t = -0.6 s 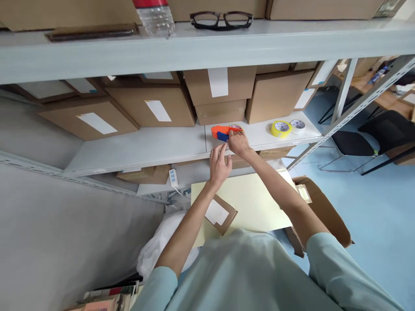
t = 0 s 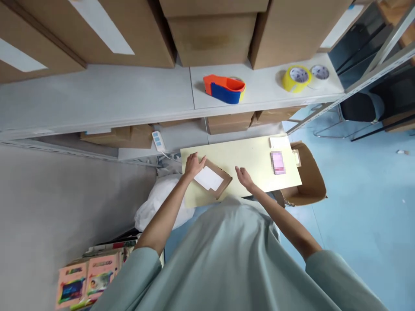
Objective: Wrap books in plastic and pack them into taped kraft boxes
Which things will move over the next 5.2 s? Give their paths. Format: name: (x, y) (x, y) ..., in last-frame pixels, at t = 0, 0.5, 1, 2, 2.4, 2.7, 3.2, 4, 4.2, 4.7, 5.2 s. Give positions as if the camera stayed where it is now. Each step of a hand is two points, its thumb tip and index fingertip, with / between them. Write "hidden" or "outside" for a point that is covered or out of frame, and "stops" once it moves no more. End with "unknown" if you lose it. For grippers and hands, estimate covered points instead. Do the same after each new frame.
small taped kraft box: (212, 178) (216, 174) (227, 169) (229, 170) (240, 162) (237, 167) (241, 163) stops
left hand: (205, 156)/(200, 153) (206, 154)/(205, 161) (214, 177)/(212, 174) (215, 173)/(214, 180) (225, 173)/(225, 175) (223, 180)/(223, 178) (255, 153)/(253, 157) (271, 147)/(271, 148) stops
right hand: (235, 162)/(234, 168) (241, 172)/(232, 175) unknown

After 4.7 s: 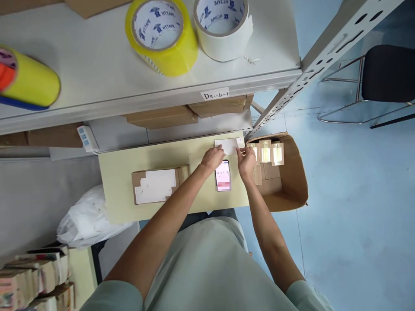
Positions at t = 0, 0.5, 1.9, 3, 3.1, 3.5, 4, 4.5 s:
white adhesive label: (228, 146) (229, 147) (255, 153) (253, 170) (236, 175) (191, 195) (106, 227) (19, 243)
left hand: (223, 155)/(223, 155) (221, 155)/(223, 154) (235, 156)/(242, 148) (239, 174)/(240, 181) (231, 186)/(232, 191) (180, 217)/(186, 217) (72, 270)/(88, 271) outside/(27, 274)
right hand: (238, 147)/(238, 151) (243, 148)/(244, 145) (269, 146)/(264, 149) (255, 186)/(250, 182) (240, 192)/(233, 189) (185, 222)/(183, 206) (74, 284)/(89, 240) outside/(6, 253)

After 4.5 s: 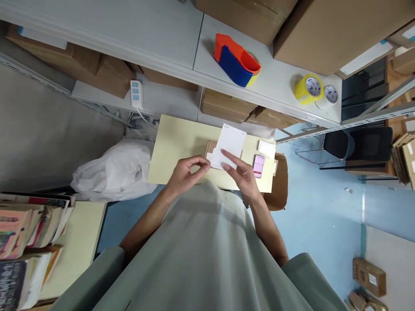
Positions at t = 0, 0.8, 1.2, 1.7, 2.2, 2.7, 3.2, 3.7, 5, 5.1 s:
white adhesive label: (229, 147) (154, 152) (160, 155) (173, 142) (190, 143) (236, 146) (248, 154) (243, 157) (226, 160) (224, 160)
white label backing paper: hidden hidden (173, 149) (124, 130) (92, 110) hidden hidden hidden hidden hidden
left hand: (211, 166)/(209, 170) (173, 166)/(176, 170) (165, 162)/(169, 165) (109, 134)/(111, 134) (141, 125)/(123, 109) (228, 163)/(225, 160) (235, 159)/(226, 158) (228, 156)/(218, 156) unknown
right hand: (224, 164)/(220, 150) (180, 166)/(178, 168) (190, 162)/(185, 165) (204, 156)/(201, 159) (213, 154)/(211, 158) (236, 154)/(233, 158) (242, 159)/(240, 160) (245, 159)/(242, 161) (234, 160)/(233, 163) (233, 160)/(232, 163)

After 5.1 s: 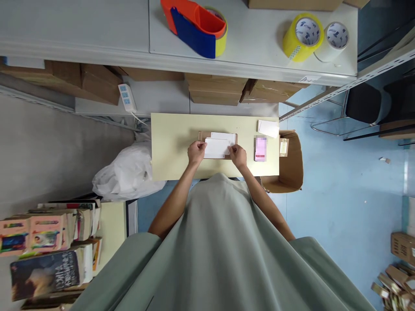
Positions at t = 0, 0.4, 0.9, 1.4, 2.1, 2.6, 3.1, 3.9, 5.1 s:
small taped kraft box: (218, 144) (218, 144) (218, 144) (218, 144) (217, 145) (217, 146) (219, 147) (233, 169) (300, 185)
white adhesive label: (217, 149) (217, 149) (218, 149) (215, 148) (215, 148) (215, 148) (221, 149) (237, 174) hidden
left hand: (205, 144)/(205, 145) (205, 143)/(206, 144) (205, 144)/(205, 143) (206, 145)/(204, 143) (205, 148)/(200, 142) (204, 152)/(198, 145) (208, 156)/(198, 152) (221, 181)/(217, 182) (294, 185)/(292, 178)
right hand: (229, 146)/(229, 150) (230, 147)/(230, 150) (230, 150)/(231, 153) (222, 144)/(223, 145) (205, 139)/(212, 147) (212, 151)/(216, 152) (232, 155)/(237, 154) (247, 177)/(245, 168) (303, 194)/(296, 196)

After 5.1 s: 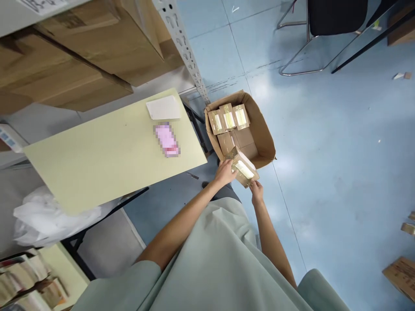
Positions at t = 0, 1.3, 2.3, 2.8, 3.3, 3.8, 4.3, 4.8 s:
small taped kraft box: (243, 168) (240, 155) (222, 140) hidden hidden hidden hidden hidden
left hand: (236, 170)/(235, 161) (236, 157)/(236, 145) (224, 157)/(224, 150) (161, 194)/(168, 185) outside/(74, 285) outside outside outside
right hand: (251, 178)/(249, 180) (245, 165)/(242, 167) (233, 164)/(232, 164) (187, 158)/(188, 158) (44, 273)/(62, 258) outside outside outside

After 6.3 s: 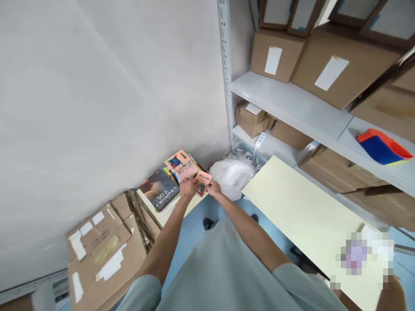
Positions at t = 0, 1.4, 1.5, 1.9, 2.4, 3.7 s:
small peach picture book: (204, 178) (253, 219) (260, 218) (296, 200) (320, 197) (322, 188)
left hand: (196, 182)/(193, 176) (245, 218)/(244, 219) (253, 219)/(252, 218) (294, 205)/(288, 201) (313, 201)/(306, 192) (317, 186)/(307, 179)
right hand: (205, 185)/(204, 187) (263, 220)/(261, 225) (272, 220)/(269, 224) (315, 207)/(308, 204) (333, 200)/(319, 195) (337, 195)/(323, 190)

